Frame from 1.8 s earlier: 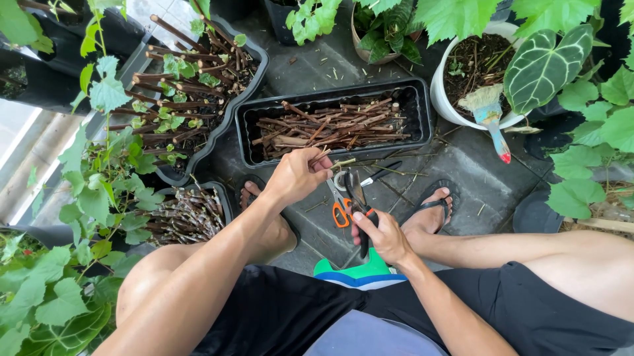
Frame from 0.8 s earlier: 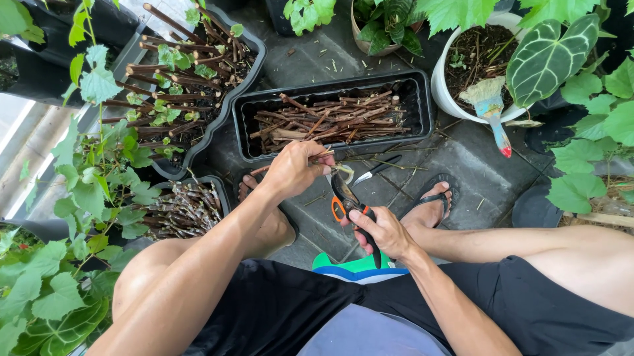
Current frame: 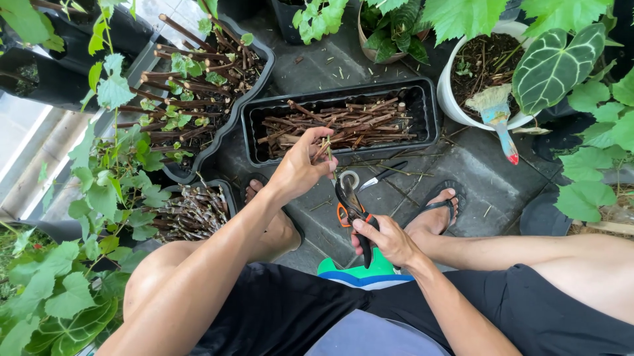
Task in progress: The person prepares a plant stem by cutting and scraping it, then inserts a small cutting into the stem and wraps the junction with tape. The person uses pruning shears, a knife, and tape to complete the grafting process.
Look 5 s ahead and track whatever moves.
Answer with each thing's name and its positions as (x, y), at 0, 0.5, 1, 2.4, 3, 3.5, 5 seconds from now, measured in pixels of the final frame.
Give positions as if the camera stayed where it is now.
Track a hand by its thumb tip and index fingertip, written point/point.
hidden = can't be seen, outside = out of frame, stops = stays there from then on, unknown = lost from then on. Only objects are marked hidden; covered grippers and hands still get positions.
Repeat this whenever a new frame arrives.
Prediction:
black and orange pruning shears: (356, 216) (356, 211) (365, 203) (362, 203) (364, 206) (367, 206) (375, 215)
black-handled grafting knife: (382, 174) (382, 174) (382, 174) (382, 174) (382, 174) (382, 174) (422, 90)
brown woody stem: (317, 156) (303, 169) (312, 170) (314, 174) (319, 179) (319, 173) (345, 126)
small green cutting: (329, 158) (329, 165) (345, 170) (341, 175) (343, 180) (340, 176) (390, 117)
left hand: (332, 168)/(332, 134) (331, 161)/(330, 160) (336, 179)/(335, 175) (339, 186)/(336, 181) (341, 189)/(340, 183) (342, 182)/(340, 177) (397, 126)/(388, 114)
right hand: (350, 219)/(352, 240) (351, 218)/(355, 236) (359, 210)/(363, 232) (358, 211)/(365, 230) (358, 213)/(371, 231) (360, 211)/(374, 220) (414, 96)/(395, 105)

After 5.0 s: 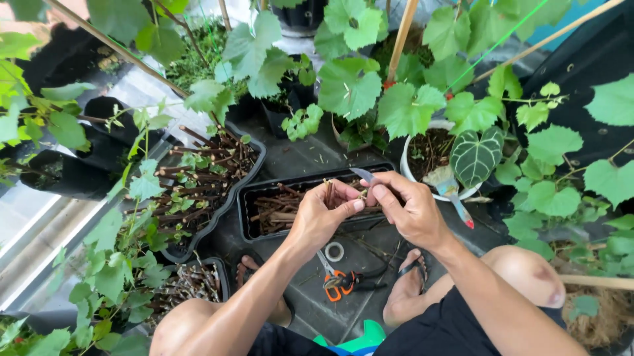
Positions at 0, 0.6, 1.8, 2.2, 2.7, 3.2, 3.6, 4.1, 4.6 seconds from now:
black-handled grafting knife: (376, 183) (370, 192) (369, 196) (369, 192) (368, 199) (376, 199) (461, 137) (381, 200) (375, 201)
brown woody stem: (329, 206) (332, 210) (331, 214) (331, 222) (330, 223) (330, 222) (312, 228) (329, 234) (327, 228)
small green cutting: (361, 198) (359, 198) (356, 201) (351, 198) (349, 204) (350, 203) (344, 222) (355, 202) (350, 205)
left hand: (366, 204)/(359, 196) (367, 204)/(361, 193) (360, 200)/(360, 200) (353, 203)/(353, 198) (351, 205)/(348, 205) (353, 208)/(349, 209) (343, 232)/(337, 232) (354, 209)/(355, 208) (354, 212)/(351, 212)
right hand: (374, 185)/(363, 191) (372, 190)/(360, 188) (368, 203)/(354, 190) (376, 197)/(361, 174) (367, 204)/(357, 183) (375, 204)/(365, 181) (465, 142)/(461, 163) (385, 208)/(373, 186) (375, 210)/(364, 189)

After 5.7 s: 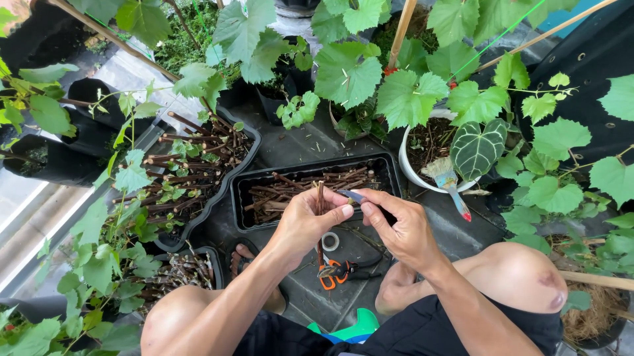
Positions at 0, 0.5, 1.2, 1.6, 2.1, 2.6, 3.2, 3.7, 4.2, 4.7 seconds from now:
black-handled grafting knife: (365, 201) (364, 202) (365, 201) (363, 202) (368, 197) (371, 196) (366, 204) (362, 205) (363, 202) (380, 198)

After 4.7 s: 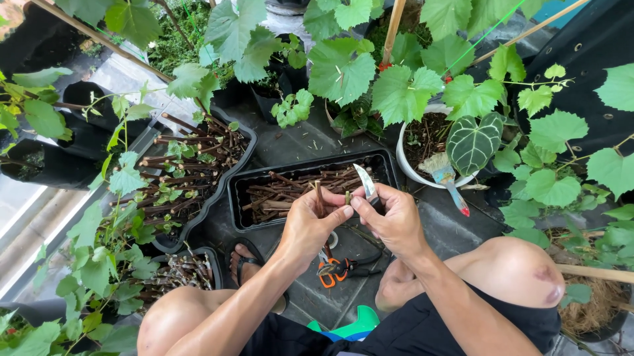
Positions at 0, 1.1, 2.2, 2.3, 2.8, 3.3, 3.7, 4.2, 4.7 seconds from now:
black-handled grafting knife: (373, 196) (381, 195) (367, 221) (368, 216) (374, 206) (429, 172) (364, 218) (360, 212) (361, 211)
brown woody stem: (323, 220) (327, 233) (335, 247) (336, 246) (333, 236) (331, 256) (331, 245) stops
small green cutting: (348, 200) (353, 209) (352, 213) (353, 212) (352, 206) (352, 235) (347, 209) (348, 215) (348, 215)
left hand: (351, 208)/(346, 201) (350, 217)/(353, 207) (350, 225)/(346, 228) (350, 225)/(347, 225) (347, 214)/(349, 212) (347, 242)/(347, 238) (342, 219)/(337, 223) (346, 221)/(347, 220) (346, 221)/(347, 219)
right hand: (355, 200)/(354, 200) (361, 201)/(359, 198) (367, 221)/(353, 196) (369, 219)/(354, 194) (375, 208)/(358, 185) (433, 167)/(426, 142) (362, 221)/(350, 188) (362, 214)/(348, 192) (360, 214)/(348, 196)

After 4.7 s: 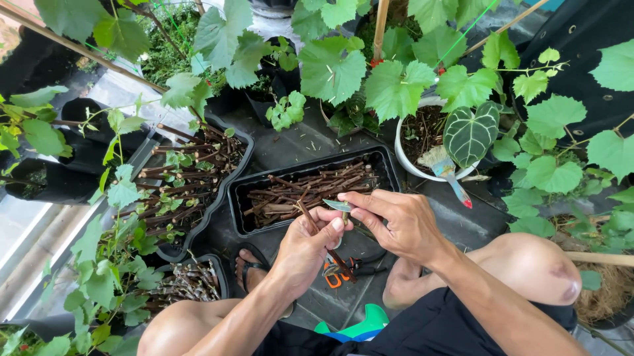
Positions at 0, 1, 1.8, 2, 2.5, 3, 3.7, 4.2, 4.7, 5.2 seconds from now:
black-handled grafting knife: (356, 210) (366, 200) (356, 215) (380, 174) (355, 221) (361, 206) (357, 212) (366, 197) (369, 190) (375, 205)
brown woody stem: (326, 241) (328, 245) (329, 246) (339, 265) (330, 251) (332, 246) (330, 245) (327, 247) (334, 253) (327, 249)
small green cutting: (344, 214) (345, 212) (344, 211) (363, 242) (344, 213) (343, 206) (342, 207) (342, 212) (351, 222) (343, 215)
left hand: (342, 220)/(343, 218) (344, 221)/(346, 211) (342, 220)/(339, 224) (361, 254)/(357, 250) (340, 224)/(335, 229) (338, 216)/(339, 218) (339, 217)/(339, 220) (339, 221)/(342, 219) (346, 233)/(347, 232) (344, 224)/(336, 222)
right hand: (356, 212)/(342, 195) (368, 205)/(344, 189) (356, 218)/(342, 189) (382, 179)/(373, 156) (357, 222)/(340, 191) (361, 209)/(351, 178) (360, 214)/(344, 184) (371, 202)/(354, 177) (370, 194)/(357, 170) (363, 213)/(351, 208)

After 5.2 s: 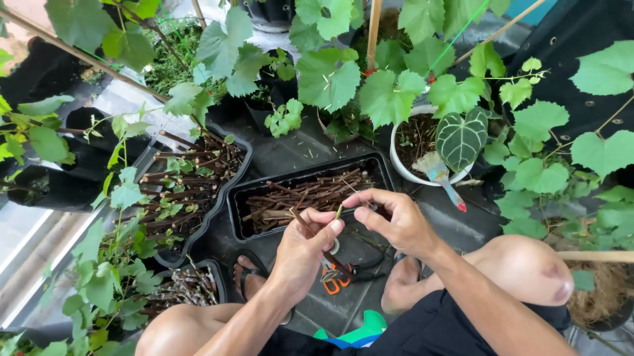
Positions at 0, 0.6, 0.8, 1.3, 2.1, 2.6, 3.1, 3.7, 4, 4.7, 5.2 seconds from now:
black-handled grafting knife: (369, 203) (355, 214) (350, 214) (371, 182) (384, 167) (352, 214) (349, 212) (365, 189) (350, 213) (361, 218) (357, 221)
left hand: (339, 223)/(331, 220) (335, 218)/(334, 215) (334, 219)/(335, 222) (334, 220)/(336, 217) (337, 224)/(334, 221) (336, 219)/(333, 215) (334, 217)/(330, 226) (330, 219)/(331, 221) (332, 216)/(332, 221) (332, 217)/(337, 210) (338, 215)/(343, 212)
right hand: (357, 210)/(345, 207) (355, 214)/(341, 191) (350, 216)/(337, 191) (377, 184)/(365, 163) (390, 169)/(375, 157) (353, 216)/(337, 190) (349, 213)/(337, 187) (369, 193)/(359, 169) (349, 215)/(336, 188) (342, 228)/(346, 217) (342, 223)/(344, 214)

